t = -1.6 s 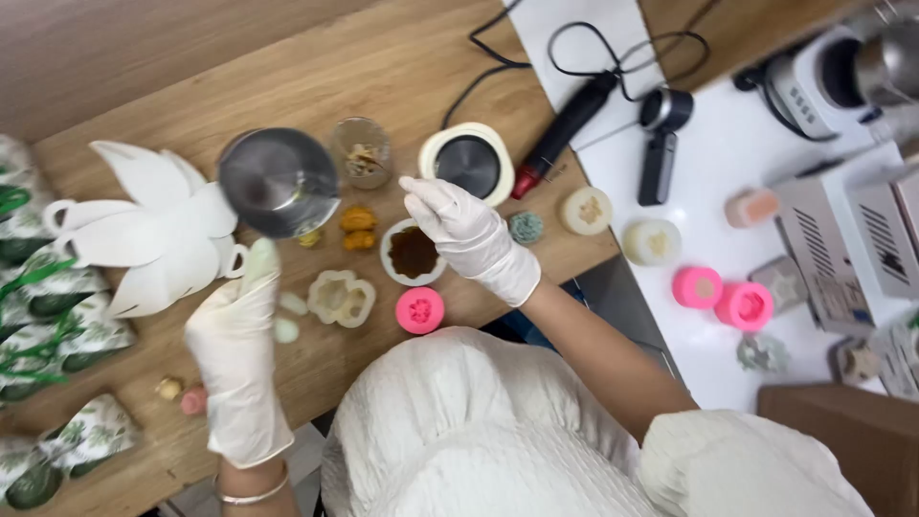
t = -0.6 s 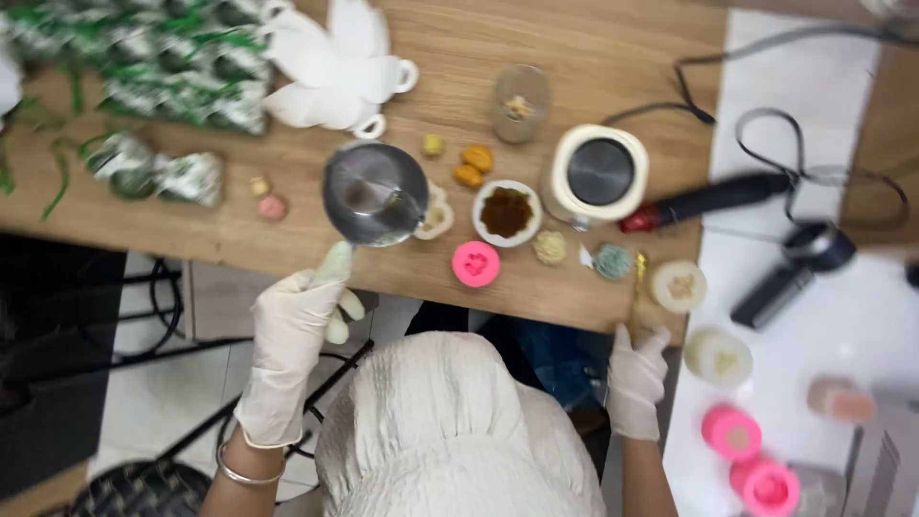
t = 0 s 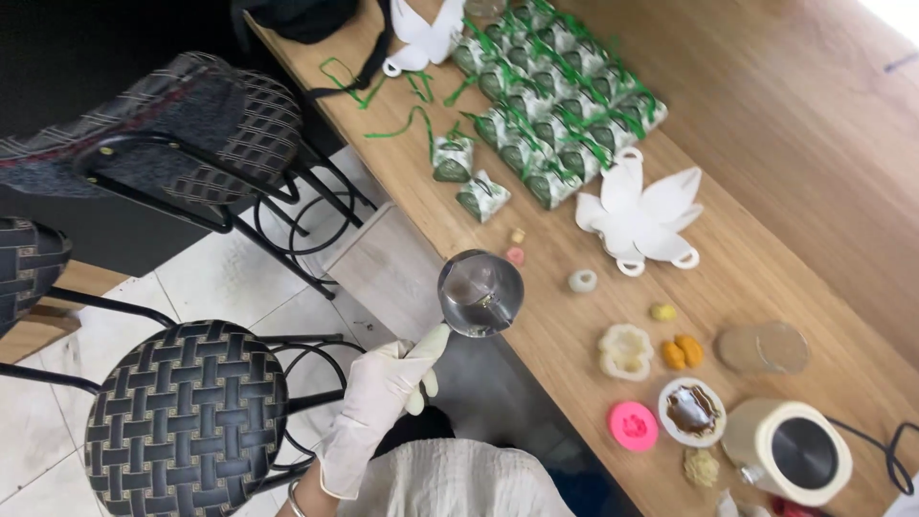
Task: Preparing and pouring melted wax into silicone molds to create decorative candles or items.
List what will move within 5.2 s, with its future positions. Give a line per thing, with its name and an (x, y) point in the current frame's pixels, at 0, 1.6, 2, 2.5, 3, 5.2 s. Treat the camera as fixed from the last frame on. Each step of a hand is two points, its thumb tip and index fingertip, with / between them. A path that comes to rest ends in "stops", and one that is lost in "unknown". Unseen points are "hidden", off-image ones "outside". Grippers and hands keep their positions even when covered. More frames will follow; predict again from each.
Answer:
steel melting pot with wooden handle: (480, 293) (213, 195) outside outside outside hidden
left hand: (445, 335)/(430, 381) (227, 256)/(251, 289) outside outside outside unknown
right hand: (693, 463)/(708, 467) (356, 192)/(359, 196) outside outside outside outside

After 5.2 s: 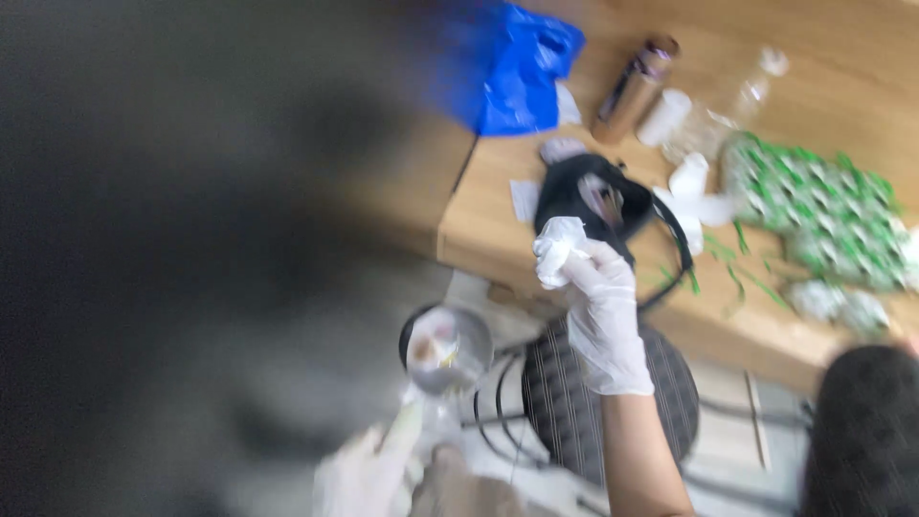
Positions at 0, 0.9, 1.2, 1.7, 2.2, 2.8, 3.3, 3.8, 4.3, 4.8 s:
steel melting pot with wooden handle: hidden (648, 501) outside outside outside outside outside outside outside outside
crumpled white tissue: (557, 248) (632, 496) outside outside outside outside outside outside outside outside
right hand: (566, 253)/(561, 245) (623, 494)/(622, 494) outside outside outside outside outside outside outside outside

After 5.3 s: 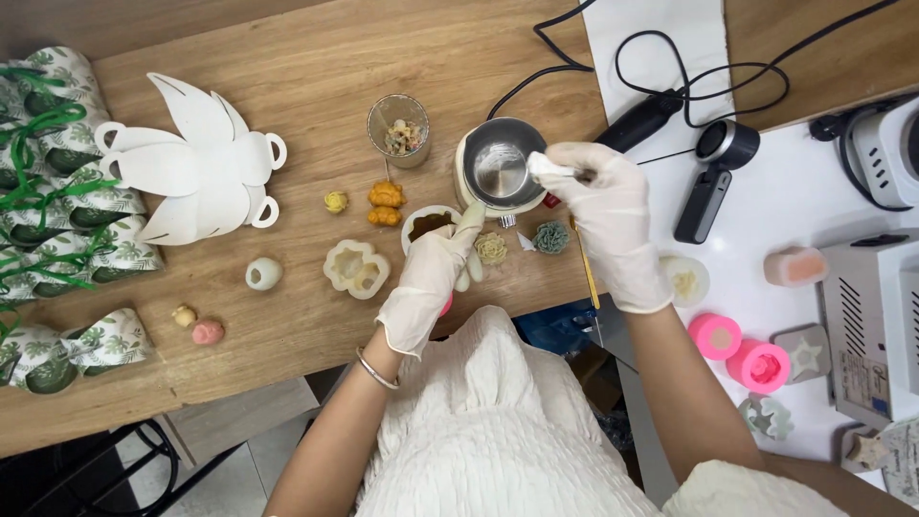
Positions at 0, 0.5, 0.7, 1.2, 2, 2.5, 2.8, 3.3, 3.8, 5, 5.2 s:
steel melting pot with wooden handle: (504, 162) (490, 148) (491, 147) (491, 150) (499, 135) (470, 129) (494, 114) (569, 133) stops
crumpled white tissue: (547, 169) (500, 182) (509, 183) (524, 173) (487, 169) (534, 183) (573, 198) (617, 221) (615, 242) (599, 233) (606, 228)
left hand: (480, 207)/(473, 267) (470, 196)/(463, 251) (470, 195)/(466, 244) (474, 213)/(465, 245) (478, 212)/(462, 224) (465, 185)/(464, 234) (505, 196)/(429, 152) (631, 244)/(617, 207) (604, 266)/(604, 246) (527, 181)/(510, 209) (448, 169)/(406, 175)
right hand: (540, 173)/(547, 157) (515, 196)/(513, 196) (518, 192)/(518, 192) (538, 186)/(530, 181) (495, 170)/(477, 162) (557, 190)/(538, 174) (593, 219)/(581, 188) (635, 232)/(626, 221) (631, 249)/(631, 214) (620, 235)/(594, 219) (626, 222)/(602, 211)

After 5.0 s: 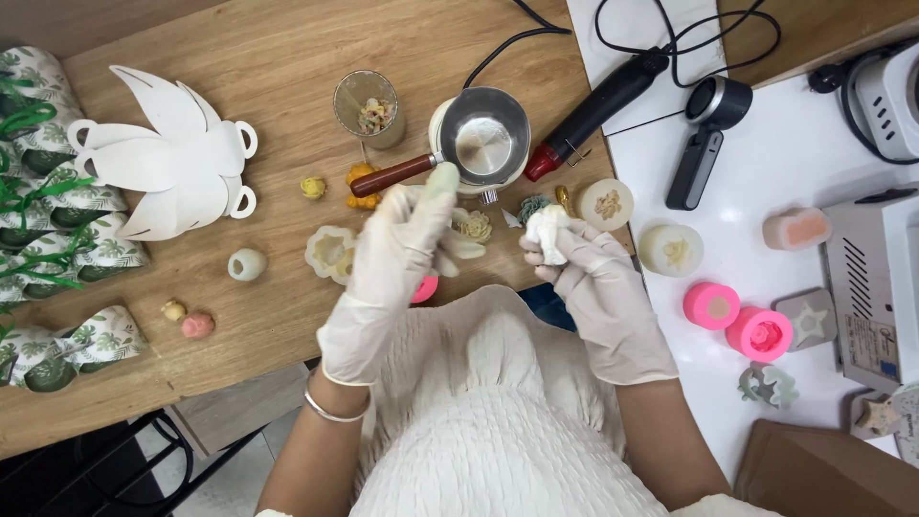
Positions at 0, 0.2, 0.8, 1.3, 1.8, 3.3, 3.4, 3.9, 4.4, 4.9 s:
steel melting pot with wooden handle: (482, 136) (482, 136) (445, 155) (444, 161) (441, 155) (443, 169) (442, 169) (429, 158) (441, 169) (685, 485)
crumpled white tissue: (547, 231) (553, 226) (446, 155) (468, 170) (431, 157) (434, 199) (437, 189) (442, 161) (483, 172) (616, 303)
left hand: (446, 180)/(445, 209) (381, 174)/(346, 181) (431, 218)/(409, 222) (418, 228)/(437, 204) (423, 264)/(440, 204) (430, 218)/(400, 223) (429, 216)/(400, 223) (407, 211)/(387, 220) (428, 228)/(394, 240) (597, 331)/(554, 260)
right hand: (565, 232)/(543, 218) (570, 219)/(550, 210) (452, 158)/(449, 157) (466, 179)/(468, 178) (430, 147)/(428, 139) (430, 204)/(421, 203) (437, 193)/(430, 186) (450, 186)/(436, 175) (501, 194)/(476, 158) (640, 309)/(627, 274)

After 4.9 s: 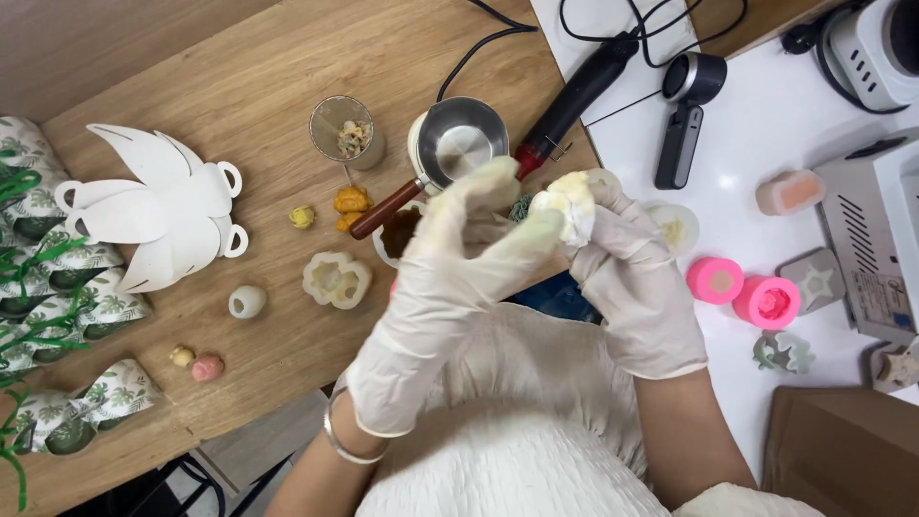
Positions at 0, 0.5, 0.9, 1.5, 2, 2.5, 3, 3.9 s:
crumpled white tissue: (566, 207) (711, 367) (821, 471) (729, 469) (674, 460) (697, 455) (689, 446) (743, 506)
left hand: (539, 228)/(502, 172) (700, 373)/(672, 337) (806, 472)/(783, 433) (731, 476)/(701, 448) (616, 436)/(613, 427) (688, 446)/(667, 427) (692, 430)/(676, 432) outside/(738, 465)
right hand: (594, 213)/(582, 183) (756, 372)/(733, 364) (864, 469)/(840, 455) (744, 461)/(733, 456) (738, 470)/(722, 456) (731, 462)/(720, 451) (726, 447)/(720, 427) (760, 499)/(778, 475)

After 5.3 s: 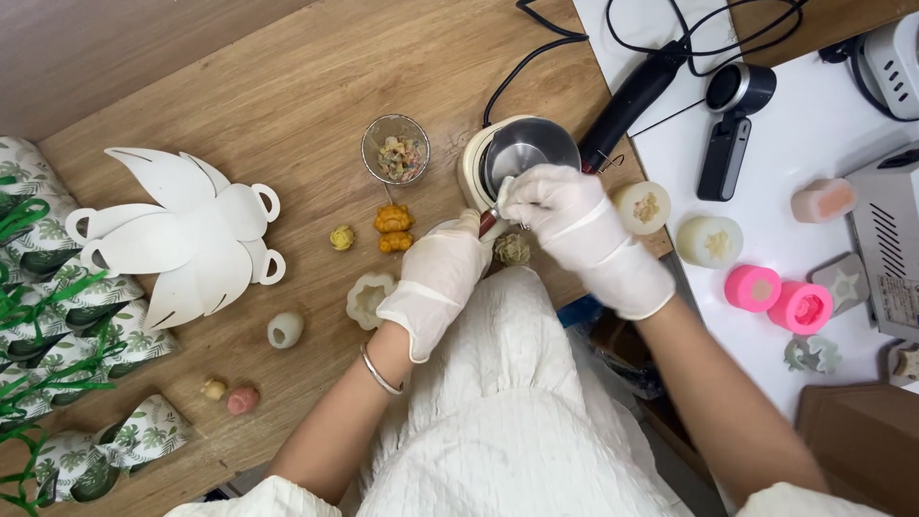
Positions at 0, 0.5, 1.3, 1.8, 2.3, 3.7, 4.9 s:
steel melting pot with wooden handle: (528, 164) (530, 165) (512, 150) (520, 134) (523, 134) (517, 158) (517, 147)
crumpled white tissue: (508, 195) (516, 150) (520, 132) (490, 137) (515, 178) hidden (495, 160)
left hand: (490, 233)/(469, 225) (477, 209)/(452, 204) (441, 193)/(434, 188) (464, 199)/(451, 196) (464, 201)/(453, 197) (471, 209)/(464, 210) (464, 219)/(453, 211)
right hand: (507, 204)/(509, 198) (524, 182)/(514, 161) (537, 163)/(526, 148) (497, 119)/(498, 116) (514, 181)/(513, 172) (533, 145)/(537, 135) (495, 153)/(494, 138)

